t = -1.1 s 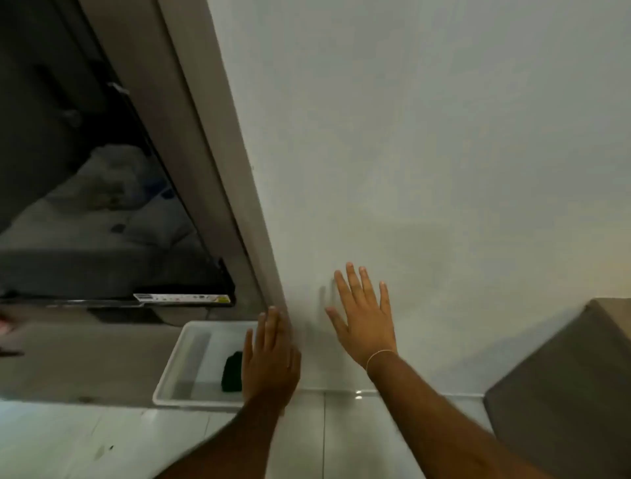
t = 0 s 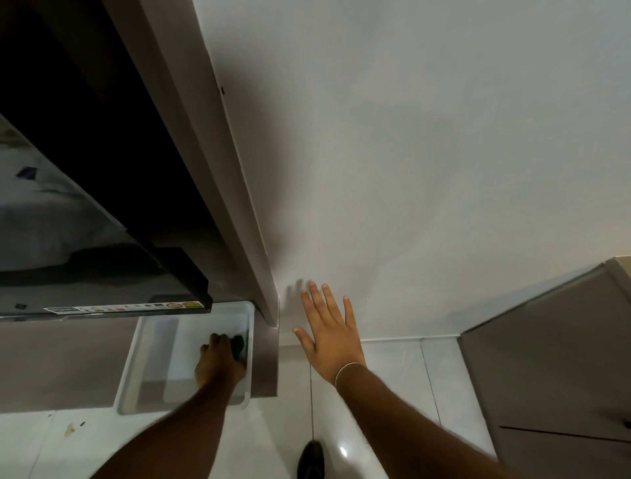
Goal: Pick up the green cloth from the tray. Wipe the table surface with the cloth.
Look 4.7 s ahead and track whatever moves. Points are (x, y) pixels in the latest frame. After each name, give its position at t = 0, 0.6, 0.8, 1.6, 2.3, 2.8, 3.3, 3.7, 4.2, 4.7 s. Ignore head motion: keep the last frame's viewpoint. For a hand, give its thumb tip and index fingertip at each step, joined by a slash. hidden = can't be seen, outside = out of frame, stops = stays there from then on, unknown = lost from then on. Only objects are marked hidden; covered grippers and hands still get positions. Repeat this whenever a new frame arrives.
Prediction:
green cloth: (236, 348) (330, 350) (444, 342) outside outside outside outside outside outside outside
left hand: (246, 365)/(229, 345) (313, 307)/(326, 304) (430, 317)/(440, 325) outside outside outside outside outside outside outside
right hand: (295, 326)/(305, 289) (308, 352)/(303, 333) (422, 338)/(410, 324) outside outside outside outside outside outside outside

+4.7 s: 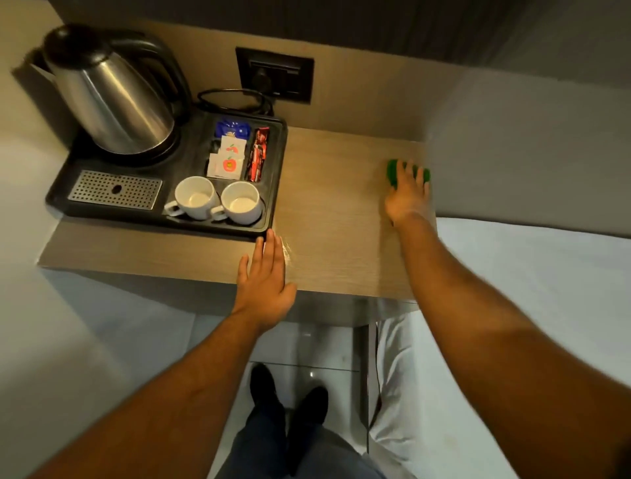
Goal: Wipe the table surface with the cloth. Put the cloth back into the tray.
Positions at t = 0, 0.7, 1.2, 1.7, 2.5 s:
green cloth: (407, 176) (408, 198) (313, 287) (253, 283) outside
left hand: (289, 284)/(276, 237) (286, 282)/(277, 239) (284, 281)/(276, 240) (229, 325)/(210, 278) outside
right hand: (402, 190)/(407, 160) (405, 217)/(401, 184) (300, 311)/(296, 269) (252, 270)/(249, 261) outside

